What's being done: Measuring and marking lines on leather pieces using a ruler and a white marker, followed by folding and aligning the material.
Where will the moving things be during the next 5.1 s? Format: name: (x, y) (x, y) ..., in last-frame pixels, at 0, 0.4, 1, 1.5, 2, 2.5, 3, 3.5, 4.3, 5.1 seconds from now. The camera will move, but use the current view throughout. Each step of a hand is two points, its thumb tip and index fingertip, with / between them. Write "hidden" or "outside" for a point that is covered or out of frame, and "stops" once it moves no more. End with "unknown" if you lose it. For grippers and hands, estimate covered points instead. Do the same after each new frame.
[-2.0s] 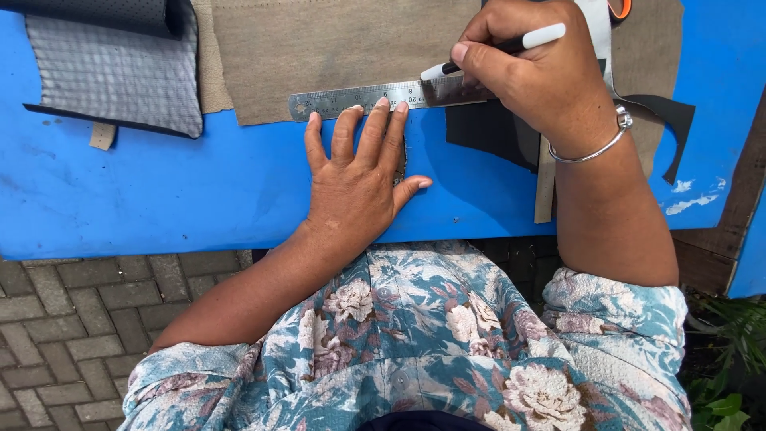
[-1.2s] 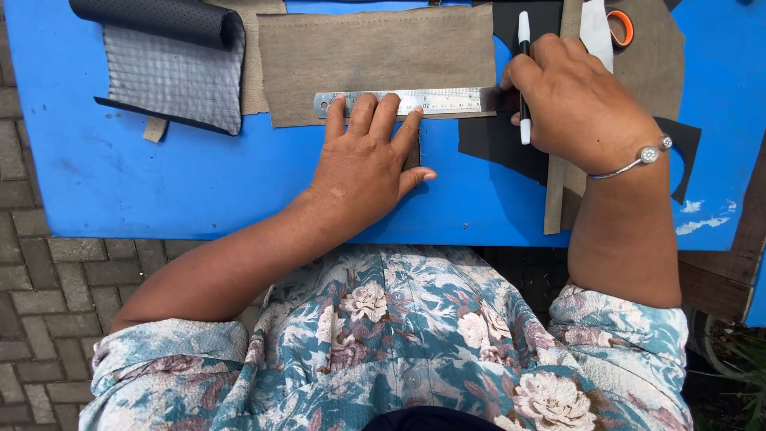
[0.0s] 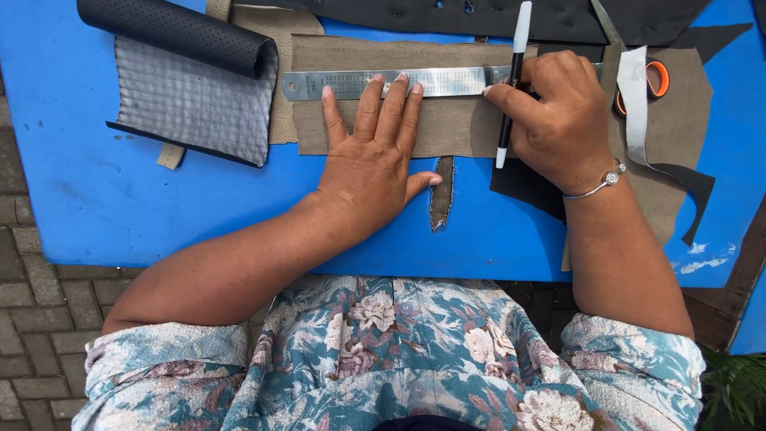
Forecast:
steel ruler: (443, 81) (448, 83) (448, 83) (454, 81) (454, 80) (457, 83) (451, 85) (455, 84) (464, 84) (442, 84)
black marker with white ends: (513, 84) (541, 76) (550, 80) (551, 79) (550, 86) (551, 85) (558, 85) (553, 79) (581, 70) (342, 46)
left hand: (445, 180)/(420, 90) (445, 178)/(421, 92) (444, 175)/(422, 89) (442, 173)/(426, 82) (430, 162)/(436, 142) (445, 167)/(446, 106) (450, 173)/(437, 92) (448, 174)/(433, 93) stops
right hand: (520, 86)/(494, 89) (534, 88)/(523, 66) (559, 89)/(532, 68) (560, 97)/(533, 70) (550, 96)/(534, 73) (558, 97)/(533, 77) (559, 96)/(538, 78) (563, 91)/(535, 75) (553, 75)/(551, 29) (324, 53)/(313, 41)

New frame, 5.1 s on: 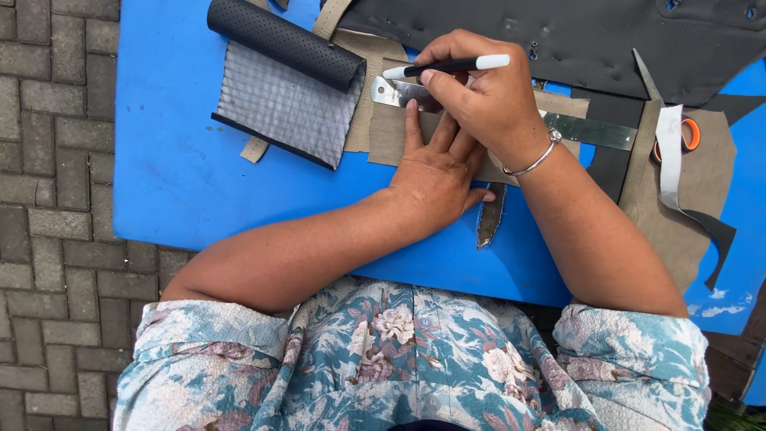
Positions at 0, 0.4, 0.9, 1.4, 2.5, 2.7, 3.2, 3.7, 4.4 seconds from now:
steel ruler: (503, 113) (505, 114) (507, 114) (513, 115) (555, 103) (559, 111) (570, 119) (571, 119) (575, 122)
black marker with white ends: (446, 67) (517, 79) (567, 106) (607, 103) (686, 119) (681, 120) (677, 118) (663, 114) (671, 117)
left hand: (492, 196)/(494, 123) (497, 197)/(494, 118) (495, 188)/(495, 122) (486, 172)/(491, 120) (495, 177)/(509, 116) (494, 179)/(504, 113) (488, 183)/(496, 130) (497, 184)/(498, 126) (531, 183)/(529, 115)
right hand: (429, 71)/(421, 60) (497, 82)/(488, 73) (548, 99)/(540, 94) (617, 136)/(585, 106) (689, 125)/(651, 118) (678, 134)/(648, 122) (658, 146)/(642, 120) (653, 135)/(631, 118) (660, 119)/(652, 87)

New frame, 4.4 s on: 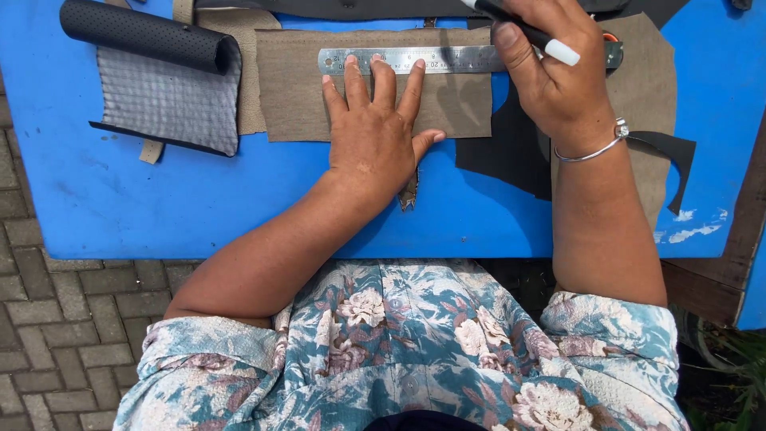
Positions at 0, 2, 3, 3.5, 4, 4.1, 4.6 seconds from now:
steel ruler: (469, 59) (471, 64) (409, 70) (419, 74) (406, 77) stops
black marker with white ends: (517, 26) (525, 1) (482, 42) (506, 7) (342, 26) (334, 11) (294, 21)
left hand: (443, 134)/(419, 61) (434, 135)/(417, 66) (421, 149)/(392, 76) (418, 148)/(384, 73) (406, 149)/(377, 77) (403, 150)/(374, 78) (398, 152)/(384, 85)
right hand: (501, 32)/outside (487, 15)/outside (482, 70)/(457, 52) (489, 15)/outside (302, 44)/(294, 34) (293, 42)/(289, 32) (264, 51)/(270, 51)

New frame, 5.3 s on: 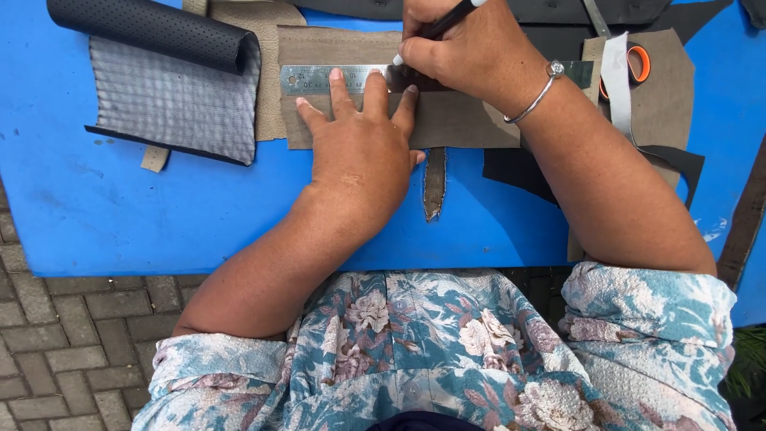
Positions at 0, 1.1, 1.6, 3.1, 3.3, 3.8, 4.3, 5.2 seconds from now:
black marker with white ends: (445, 24) (617, 37) (562, 77) (554, 97) (559, 100) (552, 100) (557, 99) (550, 105)
left hand: (421, 156)/(412, 86) (420, 154)/(412, 87) (423, 155)/(413, 87) (442, 172)/(428, 92) (442, 172)/(429, 93) (439, 169)/(426, 92) (439, 171)/(430, 92) (437, 172)/(421, 95)
right hand: (411, 41)/(414, 50) (542, 45)/(547, 52) (531, 82)/(536, 47) (536, 105)/(519, 75) (540, 110)/(523, 81) (536, 110)/(519, 80) (539, 110)/(522, 80) (534, 115)/(518, 83)

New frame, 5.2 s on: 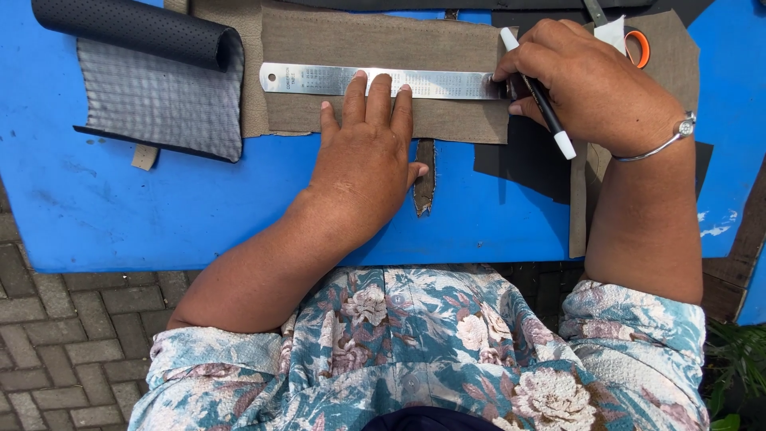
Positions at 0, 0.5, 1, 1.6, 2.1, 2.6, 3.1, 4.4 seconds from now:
steel ruler: (424, 84) (418, 85) (399, 93) (406, 94) (416, 91) (428, 90) (442, 95) (632, 105)
black marker with white ends: (537, 93) (555, 50) (309, 36) (357, 39) (488, 46) (583, 51) (551, 82) hidden
rectangular taupe leather piece: (385, 75) (385, 75) (385, 75) (385, 75) (385, 75) (385, 75) (388, 78) (351, 94)
left hand: (425, 165)/(405, 87) (424, 167)/(407, 87) (415, 159)/(414, 92) (421, 178)/(415, 93) (420, 171)/(416, 98) (417, 168)/(416, 98) (401, 123)/(386, 59) (305, 75)/(297, 47)
right hand: (522, 104)/(503, 71) (496, 50)/(473, 17) (269, 60)/(268, 53) (324, 61)/(315, 58) (435, 61)/(434, 59) (542, 64)/(536, 62) (533, 103)/(537, 61) (518, 114)/(500, 53)

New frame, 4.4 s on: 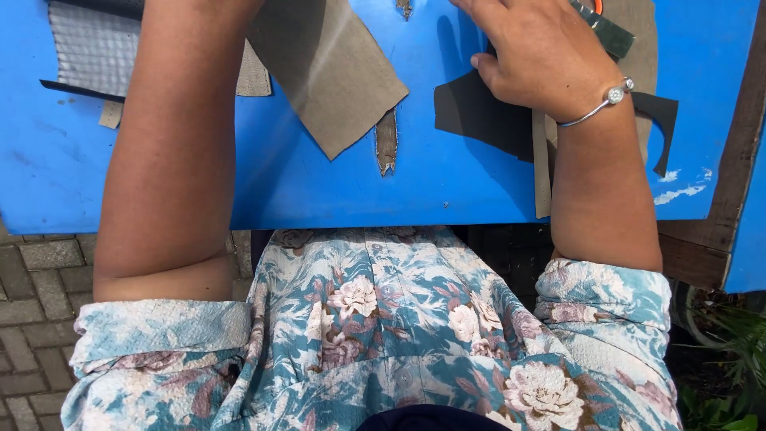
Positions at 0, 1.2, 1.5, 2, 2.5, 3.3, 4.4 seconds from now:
steel ruler: (574, 12) outside stops
rectangular taupe leather piece: (326, 60) (328, 36) (340, 34) (349, 7) (367, 18) stops
left hand: (275, 33)/(264, 3) (323, 69)/(312, 24) (332, 127)/(317, 87) (355, 68)/(353, 63) (354, 92)/(349, 91) (350, 83)/(353, 85) (364, 95)/(366, 78)
right hand: (480, 58)/outside (359, 118)/(357, 96) (385, 82)/(398, 91) (398, 61)/(399, 68) (404, 81)/(398, 75) (406, 67)/(399, 67) (395, 78)/(389, 72)

